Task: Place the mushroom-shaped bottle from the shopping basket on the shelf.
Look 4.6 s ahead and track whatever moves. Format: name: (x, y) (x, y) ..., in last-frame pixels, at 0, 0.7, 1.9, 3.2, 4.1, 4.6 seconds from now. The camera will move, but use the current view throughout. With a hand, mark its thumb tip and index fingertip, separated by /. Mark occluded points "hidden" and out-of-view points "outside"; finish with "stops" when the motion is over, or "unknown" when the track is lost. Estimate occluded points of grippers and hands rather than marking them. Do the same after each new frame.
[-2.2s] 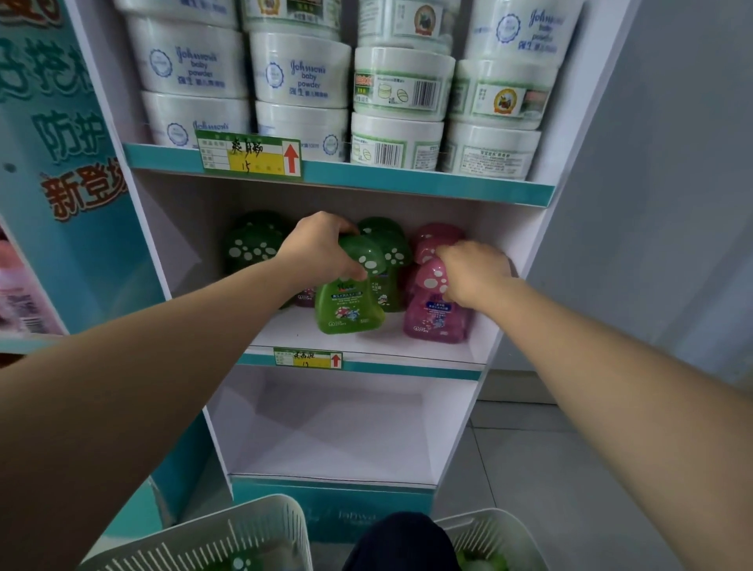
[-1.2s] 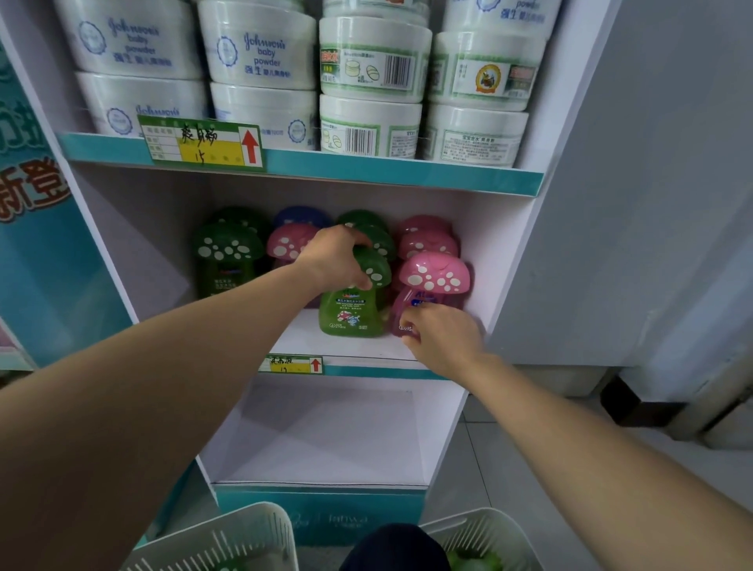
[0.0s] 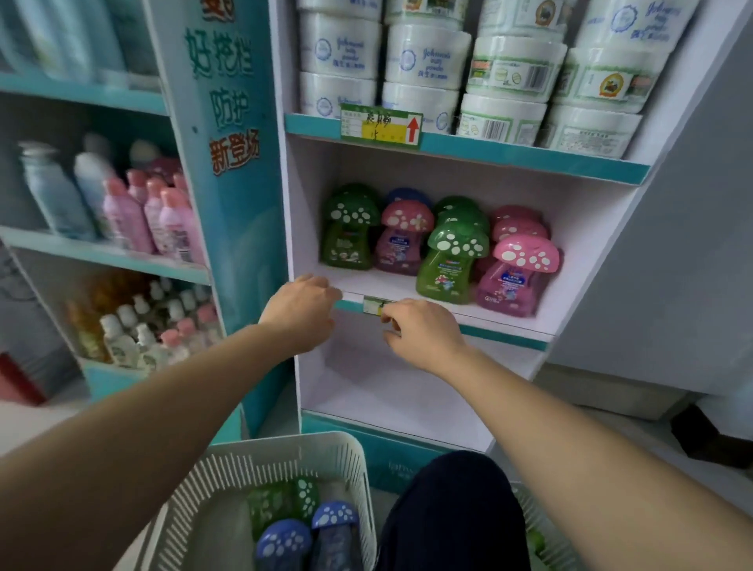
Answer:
green mushroom-shaped bottle: (284, 503) (284, 503) (272, 524) (275, 329) (328, 236) (332, 238)
blue mushroom-shaped bottle: (282, 549) (282, 549) (278, 561) (301, 376) (387, 241) (389, 252)
left hand: (333, 314)/(340, 293) (243, 461)/(249, 445) (262, 530)/(261, 503) (288, 330)/(276, 303) (340, 225)/(325, 181) (346, 227)/(332, 185)
right hand: (383, 328)/(382, 320) (286, 465)/(290, 447) (278, 560)/(283, 533) (306, 378)/(314, 345) (386, 240)/(397, 208) (387, 245)/(399, 216)

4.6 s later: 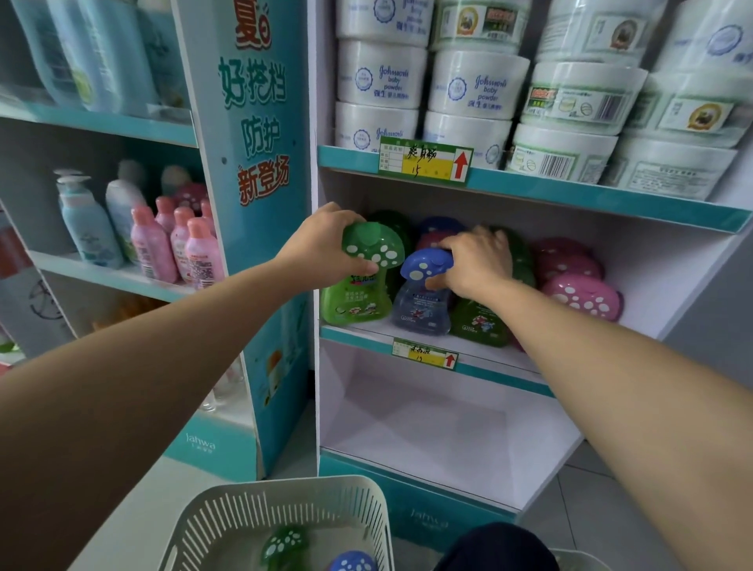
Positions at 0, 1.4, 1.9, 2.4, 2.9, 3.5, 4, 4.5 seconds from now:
blue mushroom-shaped bottle: (352, 563) (352, 563) (352, 563) (352, 563) (352, 563) (352, 563) outside outside
left hand: (380, 267)/(366, 220) (373, 265)/(379, 225) (367, 262)/(374, 231) (356, 294)/(366, 242) (312, 399)/(319, 359) (277, 525)/(282, 499) outside/(296, 570) outside
right hand: (422, 283)/(435, 250) (420, 327)/(420, 310) (420, 328)/(422, 314) (416, 334)/(420, 314) (375, 410)/(379, 374) (342, 516)/(344, 492) outside/(347, 552) outside/(341, 558)

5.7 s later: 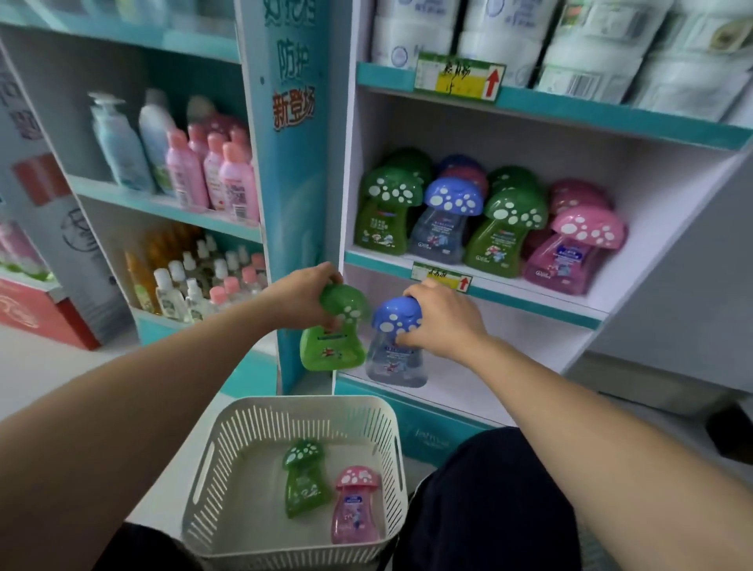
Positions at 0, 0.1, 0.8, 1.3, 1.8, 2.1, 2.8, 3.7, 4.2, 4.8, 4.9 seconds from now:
green mushroom-shaped bottle: (335, 328) (341, 309) (372, 218) (372, 213) (396, 205) (398, 212) (391, 215) (389, 218) (382, 208) stops
blue mushroom-shaped bottle: (398, 341) (406, 324) (444, 222) (441, 231) (446, 231) (449, 231) (451, 225) stops
left hand: (341, 327)/(341, 286) (350, 305)/(347, 265) (379, 212)/(371, 172) (379, 208)/(374, 170) (405, 196)/(407, 153) (403, 201)/(410, 159) (396, 195)/(404, 158) (382, 217)/(392, 156) (367, 260)/(371, 208) (310, 395)/(309, 365) (306, 409)/(305, 383)
right hand: (394, 341)/(403, 305) (402, 322)/(411, 286) (443, 218)/(460, 176) (442, 228)/(461, 183) (451, 256)/(457, 230) (448, 289)/(454, 266) (437, 292)/(441, 271) (433, 288)/(437, 268) (427, 295)/(431, 270) (369, 380)/(366, 360) (364, 394)/(360, 373)

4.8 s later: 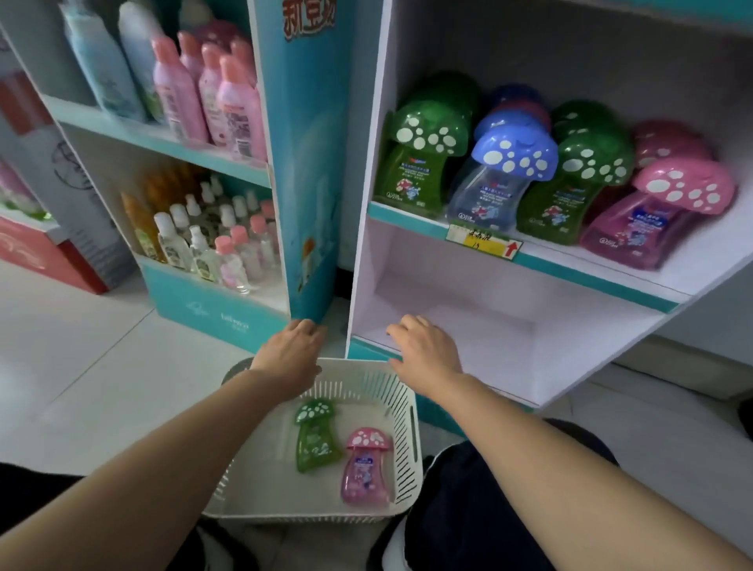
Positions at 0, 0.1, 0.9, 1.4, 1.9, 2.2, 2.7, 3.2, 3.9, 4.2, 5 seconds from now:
green mushroom-shaped bottle: (316, 433) (316, 433) (317, 427) (320, 449) (324, 443) (336, 396) (392, 291) (480, 225) (523, 204) (532, 202) (618, 185)
pink mushroom-shaped bottle: (366, 465) (366, 465) (359, 456) (362, 476) (357, 456) (377, 408) (456, 319) (585, 254) (674, 222) (660, 234) (677, 229)
left hand: (323, 364)/(323, 331) (319, 378)/(318, 349) (305, 435)/(312, 410) (321, 429)/(305, 414) (326, 438)/(324, 414) (343, 394)/(339, 365) (404, 292)/(403, 245) (501, 221)/(496, 151) (546, 198)/(548, 128) (558, 195)/(560, 127) (650, 177)/(665, 103)
right hand: (390, 352)/(387, 329) (383, 366)/(378, 342) (360, 449)/(360, 429) (366, 464)/(367, 440) (361, 451)/(357, 426) (377, 405)/(378, 374) (450, 316)/(457, 259) (581, 251)/(611, 190) (678, 216)/(716, 159) (677, 229)/(714, 171) (630, 283)/(644, 257)

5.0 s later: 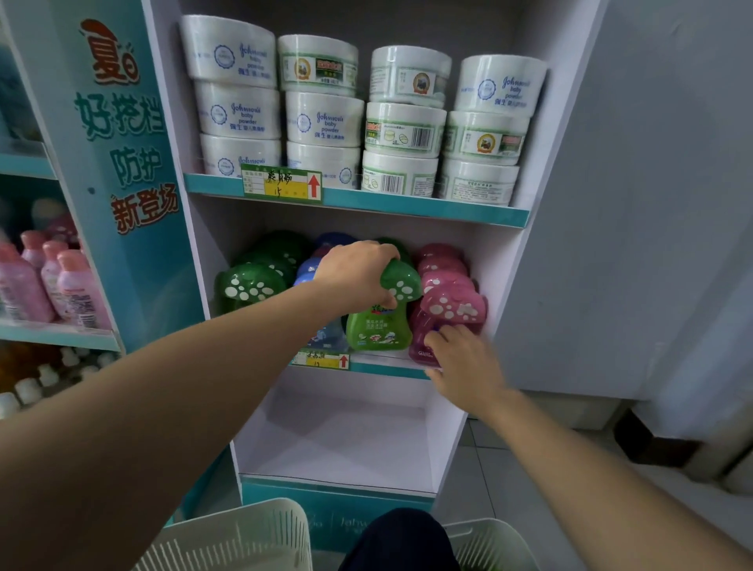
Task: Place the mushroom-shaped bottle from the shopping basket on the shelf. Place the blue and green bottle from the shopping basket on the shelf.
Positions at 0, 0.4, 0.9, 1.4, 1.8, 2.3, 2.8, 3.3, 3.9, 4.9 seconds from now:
white slotted plastic basket: (226, 542) (226, 542) (226, 542) (226, 542) (226, 542) (226, 542) outside outside stops
pale green slotted plastic basket: (488, 549) (488, 549) (488, 549) (488, 549) (488, 549) outside outside outside outside outside
left hand: (398, 301)/(396, 252) (394, 309)/(397, 263) (396, 312)/(399, 269) (365, 330)/(365, 307) (359, 412)/(363, 396) (339, 507)/(345, 503) (286, 560)/(290, 569) (358, 517)/(378, 508) (337, 565)/(353, 562) outside
right hand: (429, 371)/(433, 348) (429, 387)/(429, 364) (428, 393)/(430, 369) (423, 412)/(426, 385) (420, 454)/(428, 425) (413, 531)/(420, 527) (403, 526)/(407, 545) (357, 552)/(358, 560) outside/(321, 570) (382, 533)/(392, 499)

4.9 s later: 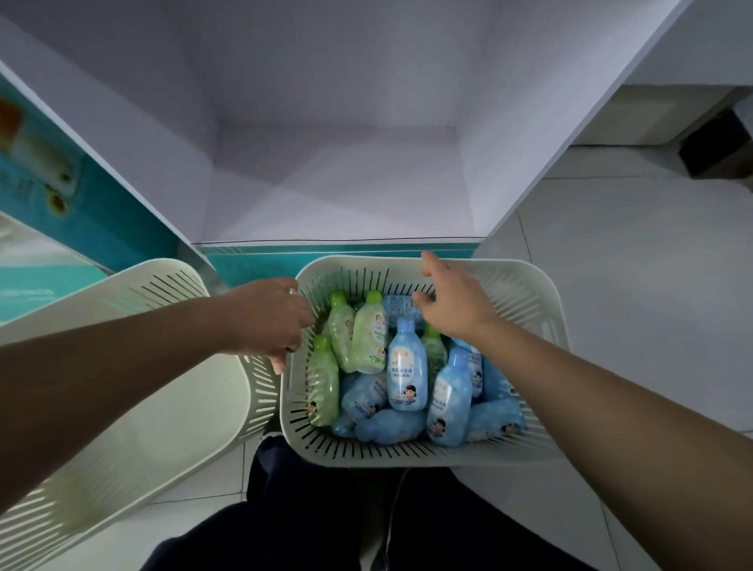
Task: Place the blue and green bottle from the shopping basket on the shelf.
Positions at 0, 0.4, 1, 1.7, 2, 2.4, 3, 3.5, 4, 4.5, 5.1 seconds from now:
small light blue bottle: (407, 367) (407, 367) (407, 370) (395, 323) (376, 251) (361, 185) (350, 151) (353, 151) (358, 155) (362, 158) (366, 160)
small light blue bottle: (451, 400) (451, 400) (450, 398) (441, 358) (435, 279) (425, 193) (430, 112) (431, 108) (434, 103) (433, 102) (433, 96)
left hand: (281, 374)/(290, 350) (274, 374)/(283, 349) (398, 340)/(415, 313) (402, 297)/(403, 276) (381, 225)/(378, 191) (365, 160)/(363, 134) (352, 131)/(354, 108) (358, 136)/(357, 110) (361, 138)/(359, 114) (364, 142)/(364, 118) (367, 143)/(368, 121)
right hand: (414, 290)/(422, 251) (423, 300)/(427, 272) (448, 329)/(451, 317) (434, 322)/(443, 306) (433, 248)/(446, 226) (430, 169)/(444, 149) (447, 78)/(459, 65) (453, 77)/(457, 60) (454, 69)/(457, 50) (456, 69)/(456, 52) (452, 78)/(458, 46)

